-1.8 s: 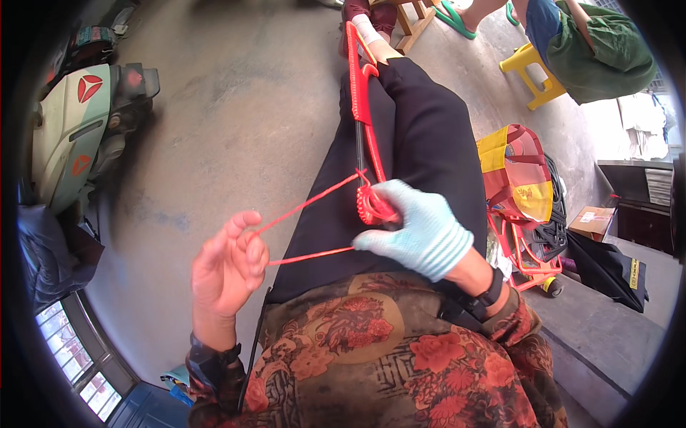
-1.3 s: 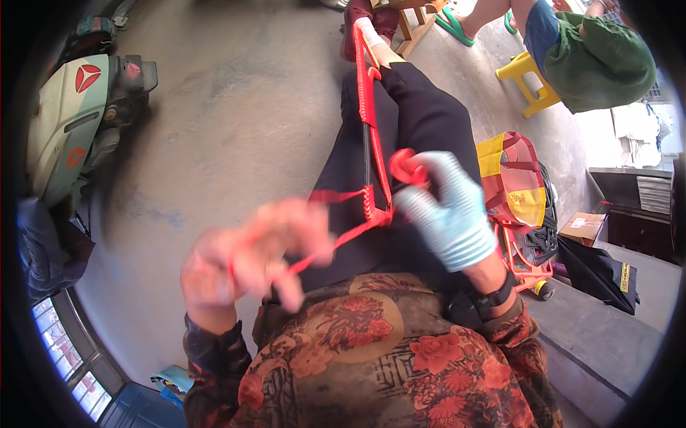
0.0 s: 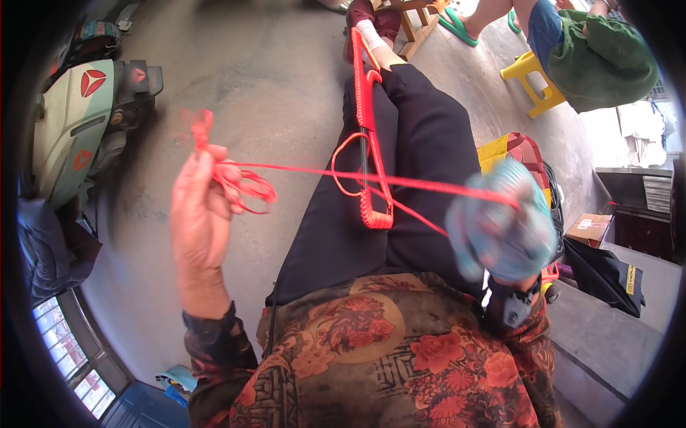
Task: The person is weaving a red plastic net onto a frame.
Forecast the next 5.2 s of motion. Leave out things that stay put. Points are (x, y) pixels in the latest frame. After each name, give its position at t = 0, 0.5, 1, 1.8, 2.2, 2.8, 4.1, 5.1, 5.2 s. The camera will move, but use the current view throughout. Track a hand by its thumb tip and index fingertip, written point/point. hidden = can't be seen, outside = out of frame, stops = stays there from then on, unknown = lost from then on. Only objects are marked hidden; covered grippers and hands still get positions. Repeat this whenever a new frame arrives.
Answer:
bundle of red plastic cord: (222, 171) (342, 184) (253, 131) (542, 404) (394, 210) (442, 165) (124, 169) (353, 174) (362, 174)
left hand: (196, 154)/(211, 145) (357, 212)/(349, 175) (251, 134)/(256, 117) (266, 144)/(382, 166) (207, 251)/(242, 236) (178, 258)/(163, 210) (98, 170)/(113, 148) (353, 206)/(352, 206) (357, 208)/(356, 207)
right hand: (534, 229)/(498, 240) (545, 346)/(520, 338) (515, 107)/(509, 92) (572, 369)/(532, 397) (383, 235)/(397, 200) (431, 175)/(439, 137) (487, 158)/(452, 173) (369, 190)/(369, 187) (378, 185)/(370, 188)

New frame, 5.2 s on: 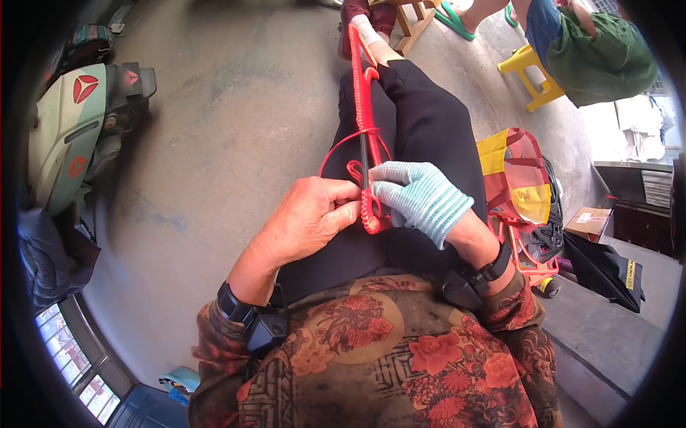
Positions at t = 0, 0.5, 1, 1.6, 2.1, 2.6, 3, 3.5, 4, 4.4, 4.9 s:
bundle of red plastic cord: (359, 174) (533, 288) (381, 212) (369, 222) (362, 227) (397, 201) (404, 154) (375, 177) (79, 219) (338, 177) (276, 162)
left hand: (355, 209)/(354, 208) (285, 169)/(375, 182) (235, 260)/(263, 251) (333, 179)/(348, 178) (344, 189)/(358, 194) (283, 166)/(314, 161) (335, 189)/(340, 166) (351, 201)/(353, 191) (43, 210)/(60, 152) (343, 202)/(332, 174) (286, 163)/(291, 151)
right hand: (376, 186)/(368, 188) (557, 300)/(531, 302) (361, 241)/(380, 212) (359, 240)/(377, 227) (357, 238)/(371, 231) (392, 222)/(404, 199) (404, 168)/(412, 152) (374, 193)/(379, 153) (340, 195)/(340, 184) (473, 245)/(449, 245) (454, 152)/(458, 130)

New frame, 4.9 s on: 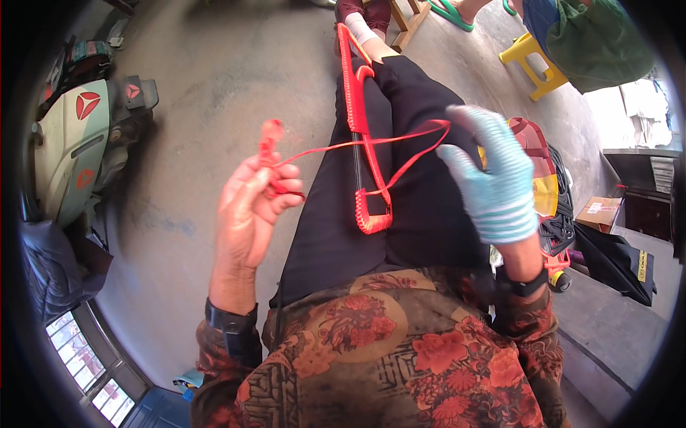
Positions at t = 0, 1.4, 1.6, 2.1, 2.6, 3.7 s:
bundle of red plastic cord: (269, 166) (373, 214) (414, 185) (371, 160) (236, 181) (270, 166)
left hand: (279, 167)/(284, 155) (268, 291)/(281, 300) (237, 269)/(265, 264) (352, 195)/(354, 170) (219, 185)/(235, 157) (285, 177)/(286, 156)
right hand: (444, 146)/(447, 122) (347, 234)/(367, 212) (396, 187)/(395, 181) (373, 181)/(374, 142) (348, 178)/(357, 115) (414, 161)/(414, 145)

